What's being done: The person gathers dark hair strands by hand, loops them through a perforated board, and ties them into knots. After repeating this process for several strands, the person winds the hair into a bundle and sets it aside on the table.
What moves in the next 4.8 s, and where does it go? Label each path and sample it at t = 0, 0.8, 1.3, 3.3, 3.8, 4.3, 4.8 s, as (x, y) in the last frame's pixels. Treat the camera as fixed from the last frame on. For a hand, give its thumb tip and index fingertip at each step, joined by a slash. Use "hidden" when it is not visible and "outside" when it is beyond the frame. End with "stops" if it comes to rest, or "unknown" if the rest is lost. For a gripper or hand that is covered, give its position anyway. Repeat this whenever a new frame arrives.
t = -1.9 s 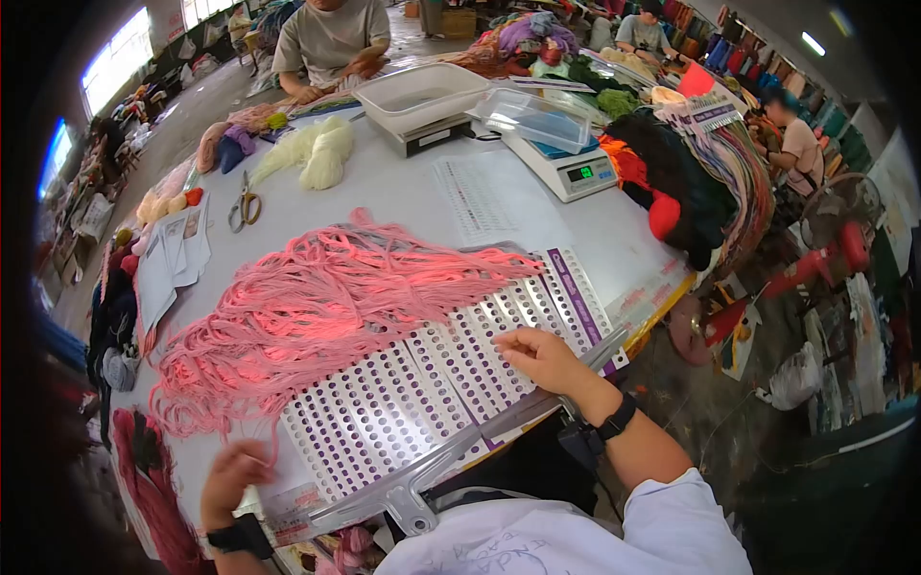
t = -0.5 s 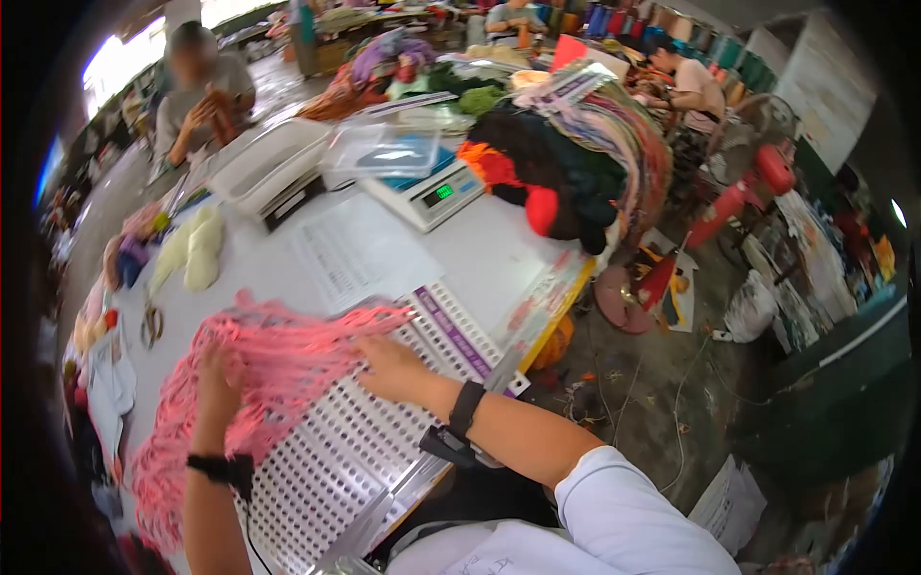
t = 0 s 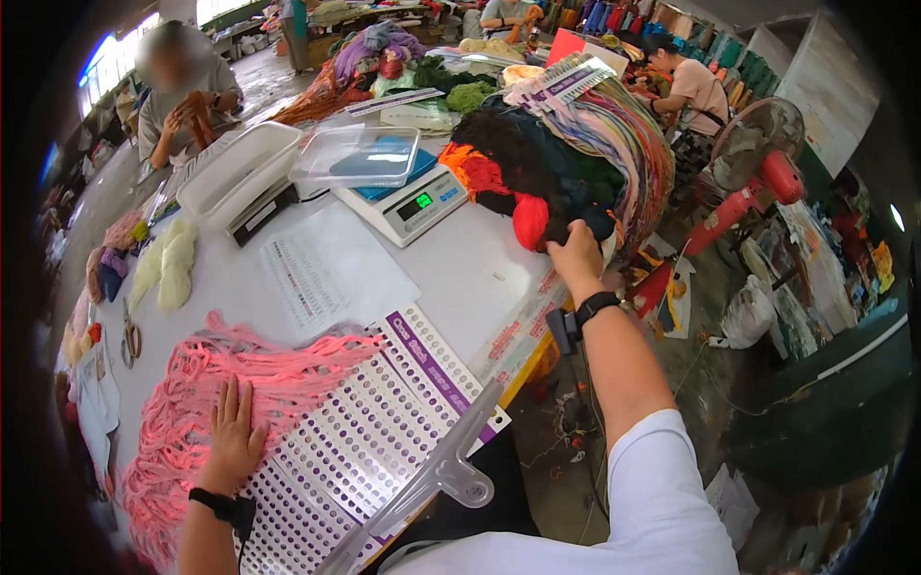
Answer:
dark brown bundle of hair strands: (530, 175) (354, 469) (288, 539) outside outside outside outside
left hand: (262, 429)/(245, 385) outside/(220, 512) outside/(249, 535) outside unknown
right hand: (553, 241)/(570, 228) (236, 525)/(190, 510) outside/(251, 542) outside outside outside outside

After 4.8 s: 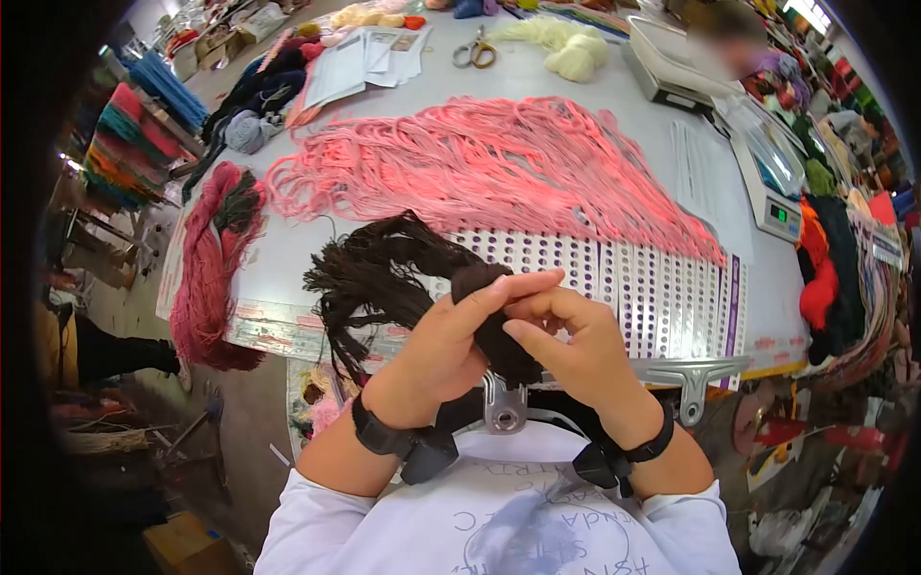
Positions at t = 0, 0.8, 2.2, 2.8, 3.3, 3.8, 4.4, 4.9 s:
dark brown bundle of hair strands: (417, 280) (420, 284) (275, 238) (309, 240) (339, 245) (312, 239) (339, 244) (265, 217)
left hand: (503, 278)/(551, 280) (498, 288)/(539, 282) (313, 204)/(334, 197) (361, 198)/(372, 188) (437, 241)/(435, 245) (347, 203)/(354, 203) (429, 224)/(424, 223) (259, 155)/(263, 141)
right hand: (519, 324)/(518, 319) (520, 322)/(514, 313) (648, 199)/(638, 196) (455, 237)/(456, 238) (456, 241)/(456, 240) (471, 246)/(471, 239) (465, 239)/(466, 229) (468, 240)/(467, 228)

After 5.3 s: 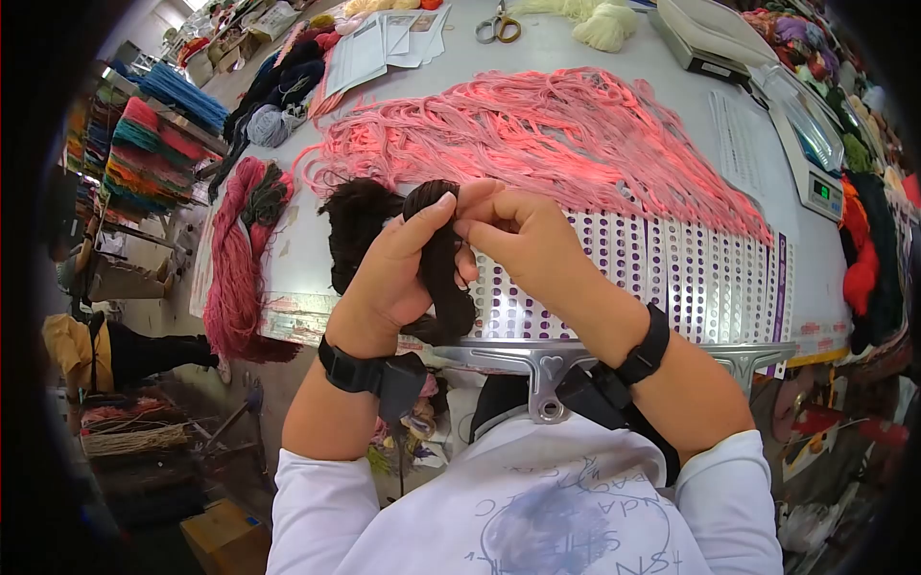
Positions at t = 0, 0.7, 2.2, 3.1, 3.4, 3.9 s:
dark brown bundle of hair strands: (400, 241) (377, 235) (373, 223) (345, 220) (395, 212) (418, 231)
left hand: (447, 202)/(482, 192) (307, 203)/(332, 195) (424, 181)/(430, 182) (260, 137)/(260, 132) (448, 186)/(481, 180) (468, 220)/(518, 216)
right hand: (461, 230)/(458, 240) (692, 181)/(703, 207) (533, 225)/(534, 219) (530, 223)/(520, 205) (484, 232)/(484, 219) (497, 251)/(490, 253)

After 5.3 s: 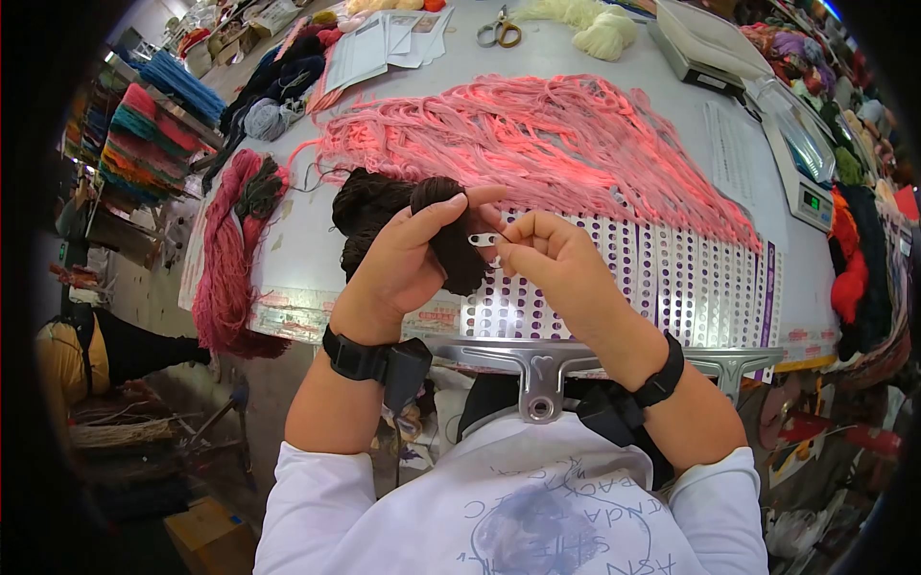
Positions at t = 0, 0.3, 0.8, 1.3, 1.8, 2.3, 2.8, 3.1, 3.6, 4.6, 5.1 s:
dark brown bundle of hair strands: (410, 223) (409, 223) (410, 220) (406, 213) (349, 242) (386, 219) (396, 218) (393, 218) (386, 208) (416, 201) (447, 219)
left hand: (453, 197)/(496, 193) (456, 196)/(500, 190) (448, 193)/(486, 181) (453, 231)/(495, 190) (194, 193)/(202, 173) (490, 215)/(501, 219) (499, 223)/(497, 233) (508, 219)/(500, 225) (440, 172)/(447, 177) (452, 147)/(473, 142) (497, 194)/(529, 195)
right hand: (497, 252)/(500, 246) (481, 263)/(489, 247) (497, 252)/(496, 251) (522, 234)/(515, 237) (870, 287)/(867, 271) (524, 210)/(521, 217) (525, 213)/(525, 218) (523, 227)/(522, 222) (535, 225)/(540, 218) (521, 215)/(520, 209) (527, 224)/(513, 228)

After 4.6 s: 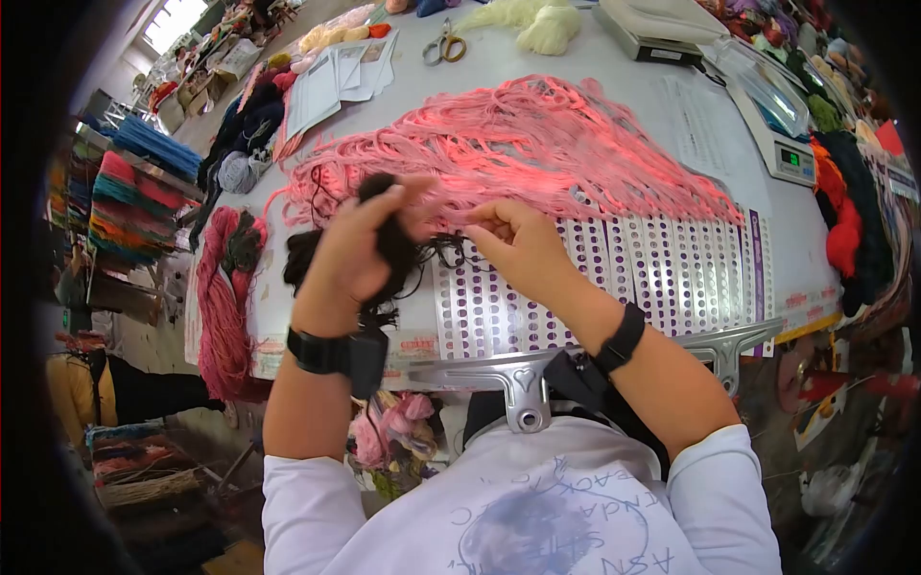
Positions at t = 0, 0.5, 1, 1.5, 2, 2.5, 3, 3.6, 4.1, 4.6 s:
dark brown bundle of hair strands: (367, 244) (392, 260) (374, 269) (323, 265) (379, 248) (364, 255) (381, 248) (385, 245) (405, 253) (382, 268)
left hand: (390, 187)/(412, 177) (432, 228)/(468, 221) (306, 235)/(331, 206) (338, 203)/(353, 198) (480, 238)/(479, 254) (415, 198)/(418, 201) (453, 216)/(448, 225) (406, 181)/(424, 170) (440, 213)/(481, 211) (322, 211)/(343, 208)
right hand: (474, 237)/(473, 230) (468, 251)/(458, 256) (631, 197)/(645, 220) (690, 189)/(682, 182) (505, 237)/(506, 236) (519, 242)/(518, 234) (518, 234)/(516, 224) (489, 233)/(485, 223) (490, 252)/(480, 253) (670, 207)/(660, 212)

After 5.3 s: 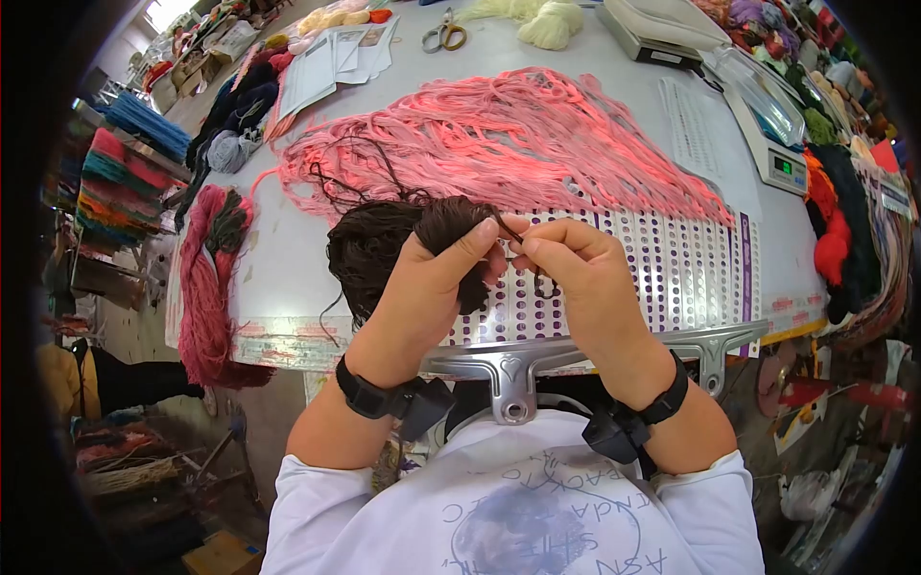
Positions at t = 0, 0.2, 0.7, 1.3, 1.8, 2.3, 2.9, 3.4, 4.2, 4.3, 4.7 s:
dark brown bundle of hair strands: (407, 244) (411, 245) (412, 244) (417, 241) (412, 240) (397, 243) (310, 267) (361, 243) (361, 232) (365, 230) (384, 221)
left hand: (489, 225)/(513, 219) (501, 238)/(516, 223) (501, 236)/(510, 226) (414, 207)/(428, 204) (487, 236)/(494, 227) (456, 220)/(467, 220) (152, 229)/(155, 207) (478, 224)/(489, 228) (435, 185)/(442, 188) (424, 179)/(435, 182) (501, 214)/(494, 214)
right hand: (531, 245)/(517, 248) (526, 246)/(514, 249) (537, 250)/(528, 250) (615, 221)/(605, 228) (507, 251)/(497, 258) (541, 241)/(534, 246) (852, 268)/(847, 255) (515, 216)/(516, 223) (531, 235)/(529, 222) (531, 232)/(530, 226) (526, 225)/(524, 209)

